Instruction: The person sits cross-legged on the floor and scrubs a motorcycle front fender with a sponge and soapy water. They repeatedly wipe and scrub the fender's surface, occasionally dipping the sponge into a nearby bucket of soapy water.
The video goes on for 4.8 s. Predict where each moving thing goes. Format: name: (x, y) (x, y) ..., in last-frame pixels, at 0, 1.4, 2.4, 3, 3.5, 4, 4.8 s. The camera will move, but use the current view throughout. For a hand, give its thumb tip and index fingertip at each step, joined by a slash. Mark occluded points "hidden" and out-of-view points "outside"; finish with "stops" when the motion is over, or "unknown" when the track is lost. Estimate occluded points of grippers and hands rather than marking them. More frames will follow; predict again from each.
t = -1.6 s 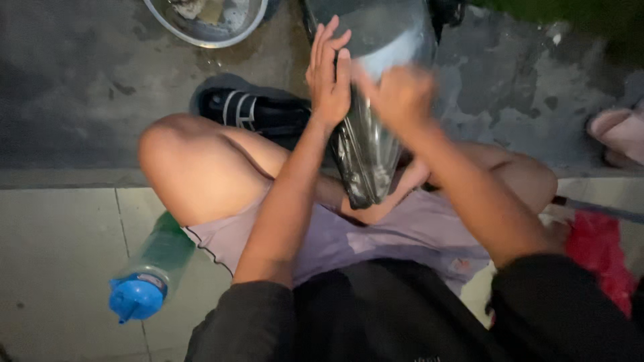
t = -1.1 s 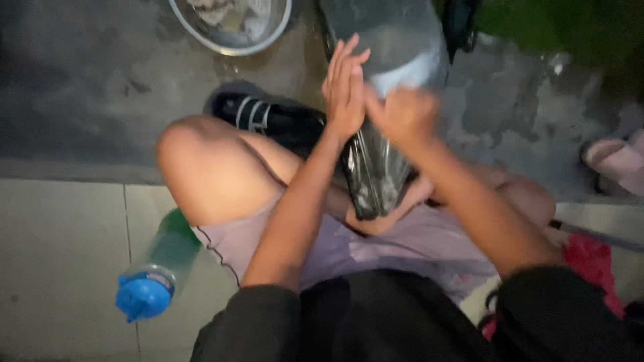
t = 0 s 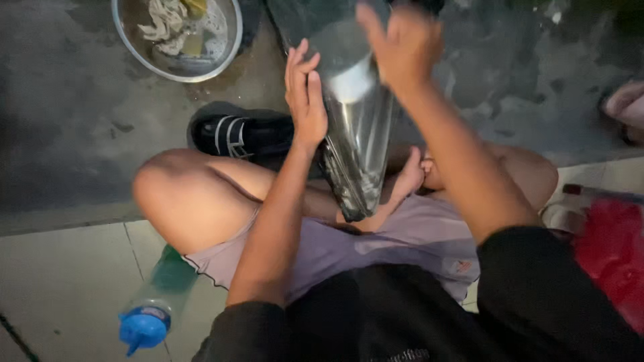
translucent gray fender-like headlight shell: (347, 70) (336, 56) (337, 62) (335, 67) (340, 67) (340, 67) (342, 61)
right hand: (362, 11)/(394, 46) (312, 74)/(367, 91) (330, 47)/(374, 73) (332, 47)/(380, 70) outside/(414, 3) (386, 53)/(397, 15) (377, 94)/(367, 72)

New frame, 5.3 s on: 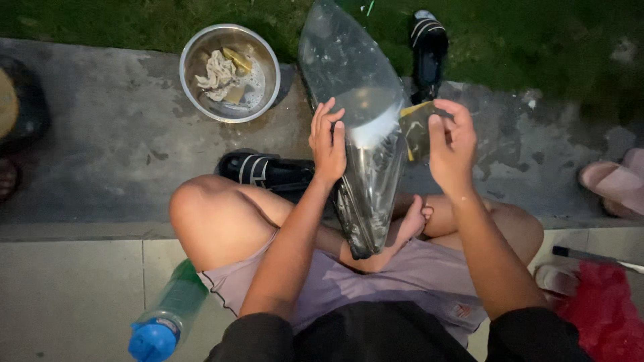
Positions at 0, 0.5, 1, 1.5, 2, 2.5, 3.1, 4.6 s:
small dark and yellow scrubbing sponge: (419, 128) (394, 126) (375, 139) (374, 139) (374, 138) (375, 136) hidden hidden
left hand: (339, 124)/(344, 112) (340, 124)/(345, 113) (339, 122)/(344, 113) (336, 126)/(341, 113) (338, 127)/(344, 116) (339, 125)/(344, 113) (337, 126)/(342, 113) (374, 136)/(353, 108)
right hand: (440, 121)/(437, 105) (391, 120)/(399, 111) (378, 153)/(365, 139) (384, 138)/(378, 114) (381, 153)/(370, 136) (378, 155)/(371, 133) (394, 120)/(391, 92) (407, 182)/(403, 159)

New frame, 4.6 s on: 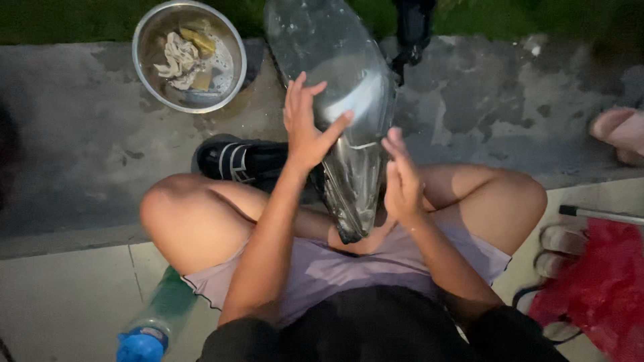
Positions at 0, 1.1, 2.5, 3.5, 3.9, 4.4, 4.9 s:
small dark and yellow scrubbing sponge: hidden (385, 137) (360, 122) (366, 90) (368, 106) (370, 115) (359, 137)
left hand: (351, 115)/(325, 85) (373, 91)/(342, 49) (354, 158)/(318, 81) (351, 149)/(319, 83) (351, 148)/(319, 82) (355, 158)/(318, 82) (347, 157)/(317, 83)
right hand: (392, 162)/(385, 138) (388, 156)/(384, 135) (364, 140)/(356, 119) (371, 109)/(372, 81) (370, 128)/(369, 101) (373, 132)/(368, 112) (364, 157)/(356, 136)

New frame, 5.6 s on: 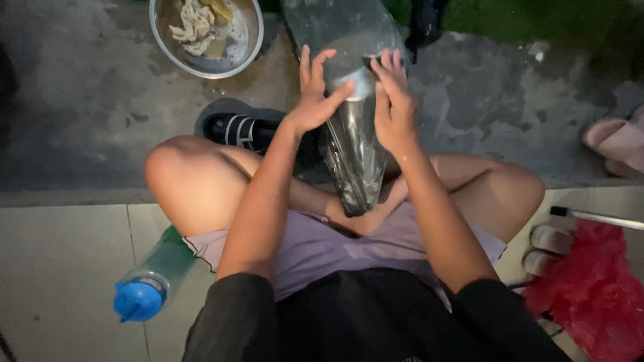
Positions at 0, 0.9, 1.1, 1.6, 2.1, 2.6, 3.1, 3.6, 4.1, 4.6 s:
small dark and yellow scrubbing sponge: (374, 64) (383, 80) (380, 81) (372, 86) (365, 91) (369, 68) (361, 78) (366, 72) (359, 82) (367, 90)
left hand: (351, 85)/(338, 56) (339, 74)/(334, 50) (340, 74)/(333, 46) (338, 65)/(332, 42) (338, 68)/(332, 43) (338, 67)/(333, 42) (338, 69)/(333, 43) (338, 67)/(333, 42) (331, 107)/(334, 58) (337, 65)/(331, 40)
right hand: (378, 85)/(373, 61) (383, 97)/(384, 70) (375, 136)/(378, 107) (371, 125)/(366, 97) (366, 114)/(362, 86) (368, 89)/(366, 60) (355, 102)/(346, 76) (365, 87)/(360, 61) (364, 97)/(356, 72) (368, 109)/(360, 86)

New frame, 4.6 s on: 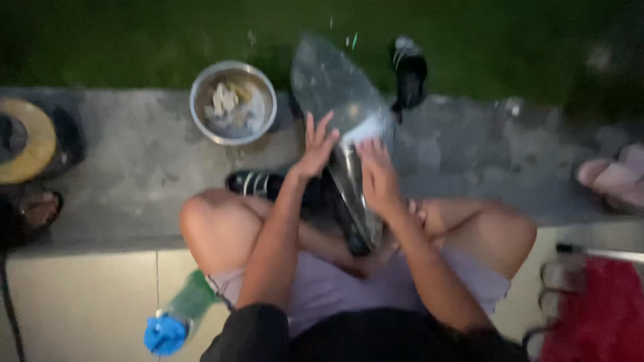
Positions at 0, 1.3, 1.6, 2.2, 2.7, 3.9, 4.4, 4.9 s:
small dark and yellow scrubbing sponge: (362, 149) hidden hidden (378, 99) (375, 113) (350, 143) (355, 141) (355, 154)
right hand: (364, 163)/(356, 146) (360, 186)/(356, 163) (373, 135)/(367, 118) (381, 99)/(379, 90) (375, 126)/(370, 108) (346, 164)/(338, 144) (345, 166)/(344, 141) (328, 199)/(341, 155)

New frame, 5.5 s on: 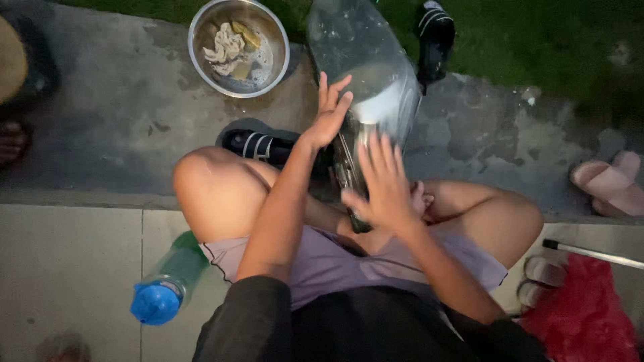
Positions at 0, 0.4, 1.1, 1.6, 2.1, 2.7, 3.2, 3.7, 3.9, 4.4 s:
translucent gray fender-like headlight shell: (369, 90) (368, 90) (366, 84) (369, 87) (368, 89) (372, 88) (371, 85) (375, 83) (372, 87) (395, 82)
small dark and yellow scrubbing sponge: (377, 111) (377, 102) (376, 183) (378, 184) (375, 181) (379, 177) (377, 181) (406, 108) (413, 110) hidden
left hand: (349, 94)/(350, 76) (358, 98)/(351, 76) (359, 97)/(344, 77) (358, 95)/(347, 75) (348, 89)/(346, 78) (347, 91)/(343, 79) (349, 90)/(343, 76) (361, 82)/(329, 95) (365, 86)/(340, 107) (391, 125)/(347, 91)
right hand: (339, 193)/(359, 143) (346, 150)/(366, 102) (348, 238)/(361, 185) (348, 239)/(361, 185) (344, 235)/(360, 183) (349, 222)/(364, 178) (345, 230)/(366, 180) (364, 139)/(410, 96) (367, 140)/(422, 99) (406, 109)/(457, 87)

